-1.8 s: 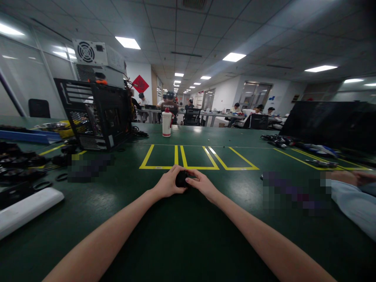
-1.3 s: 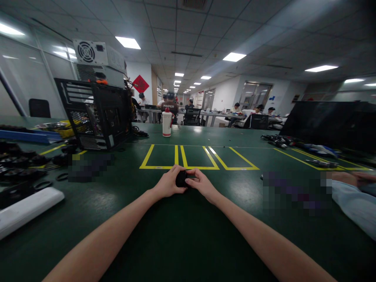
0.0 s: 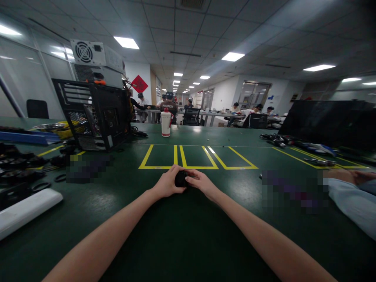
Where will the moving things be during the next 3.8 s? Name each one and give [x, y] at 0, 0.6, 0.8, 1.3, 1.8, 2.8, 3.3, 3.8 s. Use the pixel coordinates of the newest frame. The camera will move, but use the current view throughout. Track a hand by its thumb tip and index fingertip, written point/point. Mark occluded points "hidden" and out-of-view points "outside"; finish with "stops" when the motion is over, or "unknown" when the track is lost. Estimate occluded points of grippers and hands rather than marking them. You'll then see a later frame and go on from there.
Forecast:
left hand: [185, 189]/[187, 171] [185, 189]/[187, 171] [185, 189]/[187, 171] [185, 188]/[186, 171] [185, 189]/[186, 171] [185, 189]/[186, 171] [184, 184]/[181, 169] [183, 182]/[179, 168]
right hand: [187, 179]/[185, 172] [187, 181]/[185, 172] [187, 181]/[186, 174] [187, 182]/[187, 173] [187, 183]/[187, 173] [187, 181]/[186, 172] [188, 182]/[185, 175] [192, 190]/[191, 176]

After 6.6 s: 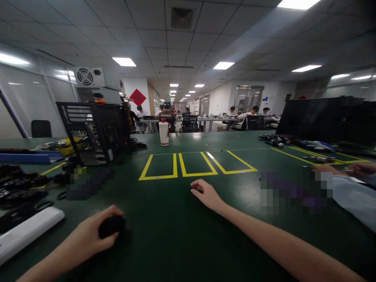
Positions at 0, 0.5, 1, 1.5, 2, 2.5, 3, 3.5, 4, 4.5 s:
round black plastic part: [112, 226] [179, 187] stops
left hand: [118, 232]/[122, 215] [185, 194]/[186, 182] [183, 196]/[183, 178] stops
right hand: [193, 191]/[191, 186] [184, 185]/[183, 182] [184, 190]/[184, 181] [184, 187]/[182, 182] [183, 186]/[182, 185] [184, 187]/[183, 183] [183, 188]/[182, 183] [183, 191]/[182, 183] [183, 187]/[182, 184] [183, 186]/[181, 183]

